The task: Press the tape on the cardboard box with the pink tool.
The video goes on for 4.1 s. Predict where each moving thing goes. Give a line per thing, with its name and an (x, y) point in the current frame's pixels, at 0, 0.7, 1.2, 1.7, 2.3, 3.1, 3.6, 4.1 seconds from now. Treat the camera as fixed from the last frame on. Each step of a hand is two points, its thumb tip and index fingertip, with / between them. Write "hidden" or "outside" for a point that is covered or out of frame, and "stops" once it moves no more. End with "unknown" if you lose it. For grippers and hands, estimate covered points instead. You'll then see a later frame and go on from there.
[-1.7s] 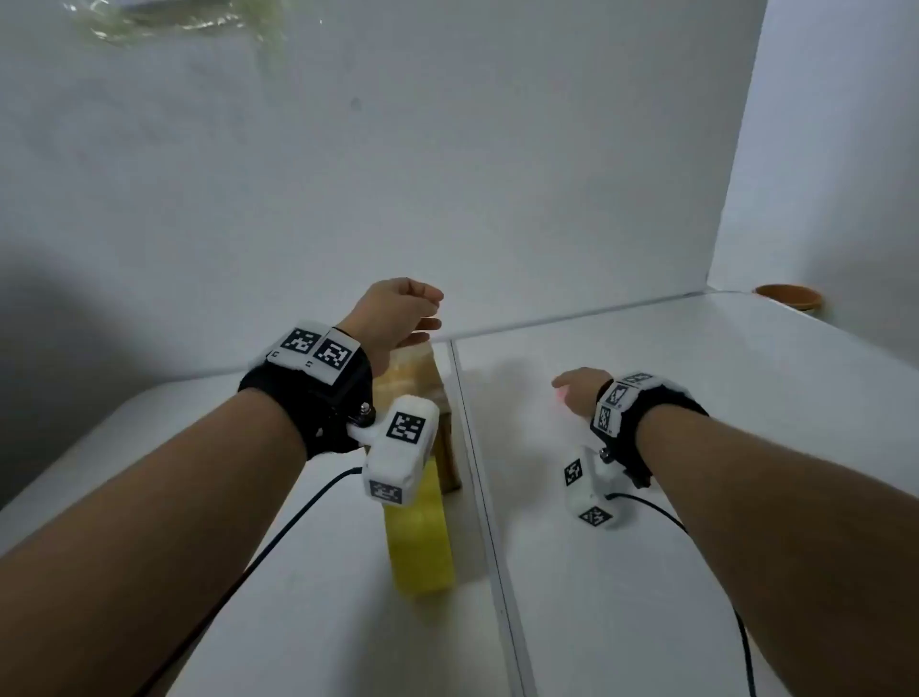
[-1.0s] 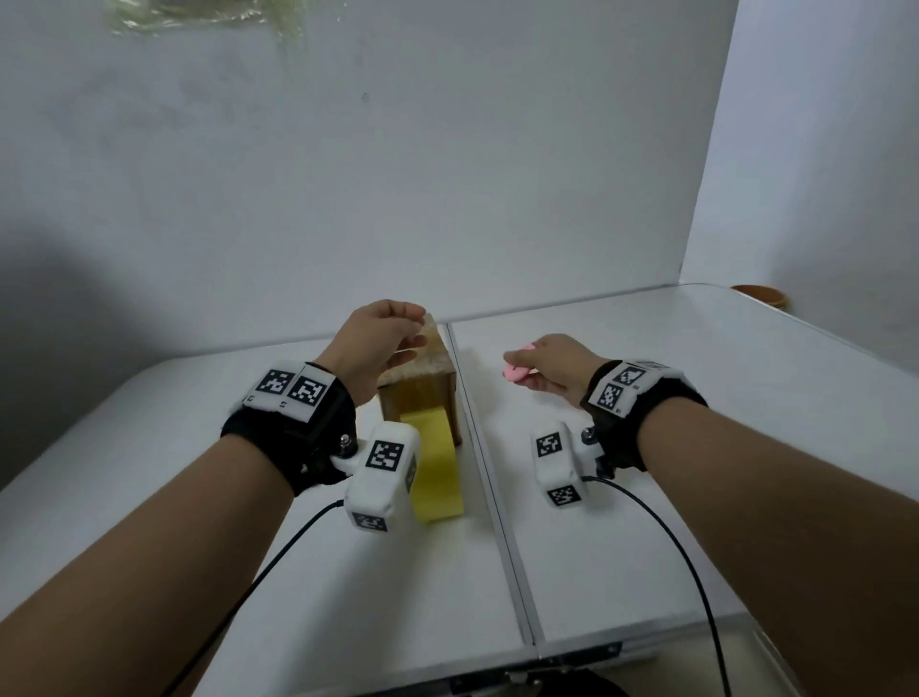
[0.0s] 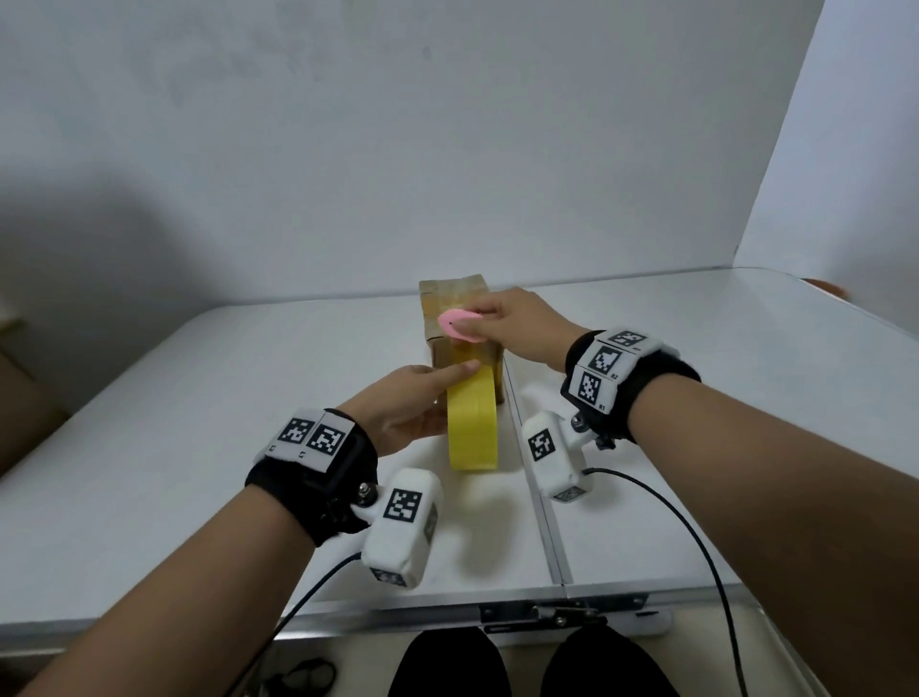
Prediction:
brown cardboard box: (455, 333) (455, 333) (455, 333) (455, 333) (455, 333) (455, 333) (455, 333) (491, 321)
small pink oval tool: (459, 323) (461, 332) (471, 296) (477, 311) (481, 344) (474, 352) (471, 355) (503, 355)
right hand: (457, 323)/(454, 323) (454, 334)/(456, 335) (469, 293)/(460, 293) (471, 313)/(484, 320) (474, 348)/(487, 346) (472, 357)/(481, 351) (465, 355)/(494, 355) (507, 353)/(522, 360)

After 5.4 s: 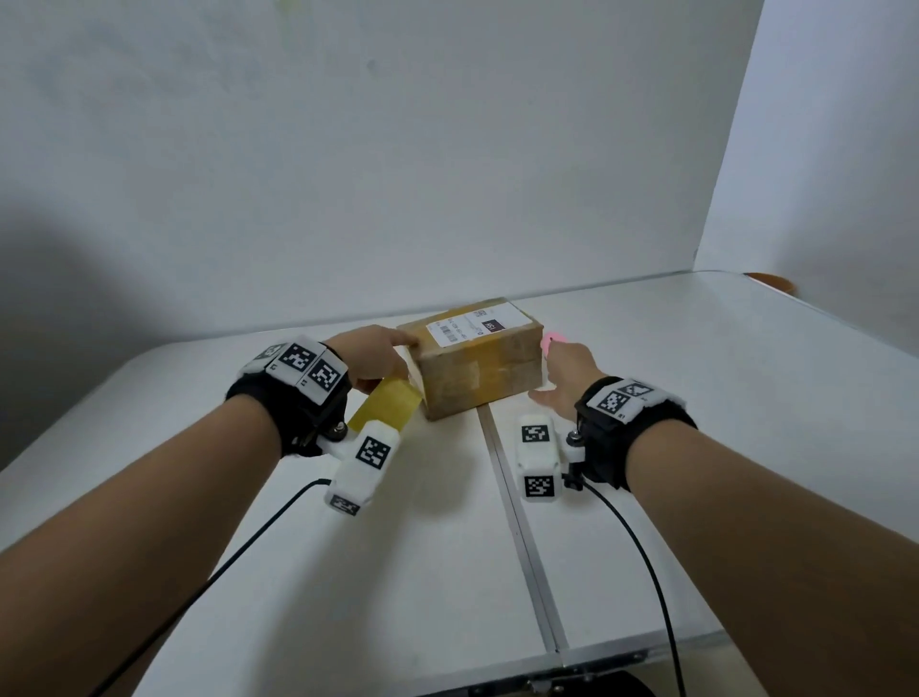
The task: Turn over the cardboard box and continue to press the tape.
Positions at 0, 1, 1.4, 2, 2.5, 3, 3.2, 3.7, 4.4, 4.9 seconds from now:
brown cardboard box: (474, 359) (442, 324) (427, 307) (442, 366) (442, 376) stops
yellow tape roll: (386, 407) (397, 410) (399, 405) (394, 460) (383, 454) stops
small pink oval tool: (551, 343) (501, 295) (478, 302) (460, 321) (444, 325) stops
left hand: (408, 375)/(420, 338) (418, 377)/(421, 347) (430, 379)/(418, 341) (429, 417)/(423, 373) (415, 400)/(434, 349) (410, 396)/(436, 346) (413, 397)/(435, 345) (413, 397)/(435, 342) (413, 398)/(434, 342) (412, 391)/(423, 339)
right hand: (542, 350)/(542, 347) (499, 295)/(495, 294) (479, 300)/(470, 303) (469, 324)/(465, 335) (433, 319)/(454, 310) (442, 383)/(445, 365) (441, 392)/(455, 354) (437, 399)/(436, 371) (466, 401)/(465, 372) (471, 410)/(473, 384)

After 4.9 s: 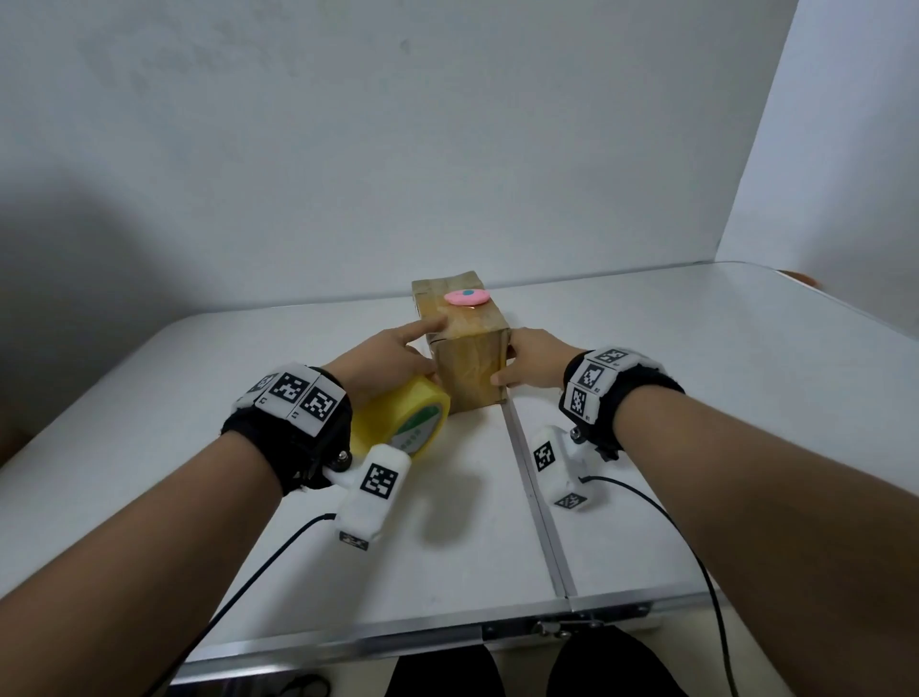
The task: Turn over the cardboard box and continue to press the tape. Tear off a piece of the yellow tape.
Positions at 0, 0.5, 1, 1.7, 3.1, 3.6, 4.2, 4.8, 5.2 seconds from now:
yellow tape roll: (402, 418) (383, 475) (575, 519) (608, 505) (645, 519) (647, 531) (658, 536) (673, 543) (643, 542)
left hand: (437, 358)/(448, 311) (417, 341)/(412, 287) (511, 361)/(493, 302) (541, 372)/(512, 333) (524, 363)/(514, 349) (527, 360)/(530, 348) (529, 356)/(529, 360) (528, 365)/(529, 372) (511, 374)/(504, 382)
right hand: (491, 382)/(493, 359) (530, 330)/(521, 311) (513, 364)/(519, 374) (534, 359)/(538, 367) (546, 358)/(546, 325) (550, 367)/(541, 357) (548, 369)/(541, 364) (545, 364)/(552, 374) (528, 389)/(522, 396)

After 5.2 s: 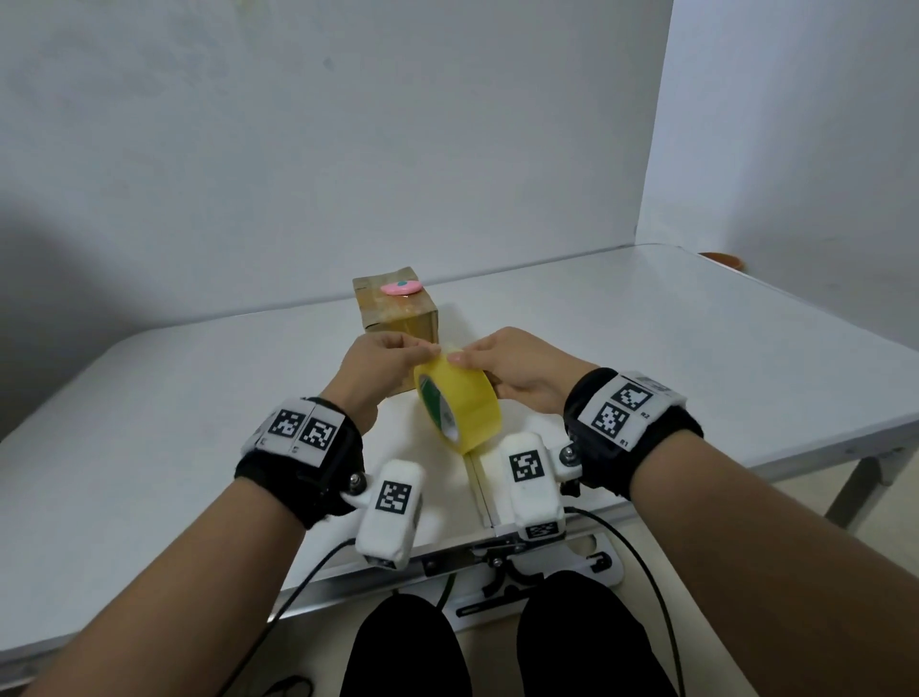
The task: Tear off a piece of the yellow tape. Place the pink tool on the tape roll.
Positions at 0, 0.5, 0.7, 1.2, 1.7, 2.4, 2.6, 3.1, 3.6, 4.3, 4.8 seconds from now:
yellow tape roll: (458, 402) (461, 409) (465, 413) (465, 416) (512, 351) (525, 317) (548, 311) stops
small pink oval tool: (402, 287) (402, 287) (402, 287) (402, 287) (402, 287) (402, 287) (402, 287) (393, 286) (390, 270) (597, 271) (557, 302)
left hand: (436, 346)/(433, 355) (446, 363)/(449, 365) (448, 363)/(448, 362) (448, 373)/(446, 363) (439, 349)/(457, 322) (427, 260)/(439, 244) (399, 260)/(416, 246) (333, 303)/(342, 290) (334, 299)/(364, 285) (565, 291)/(567, 252) (561, 331)/(530, 285)
right hand: (450, 357)/(449, 366) (453, 365)/(445, 375) (448, 355)/(448, 376) (458, 360)/(455, 378) (496, 329)/(516, 345) (514, 326)/(531, 325) (473, 296)/(494, 298) (383, 287)/(385, 286) (394, 259)/(393, 266) (611, 262)/(601, 281) (563, 291)/(563, 293)

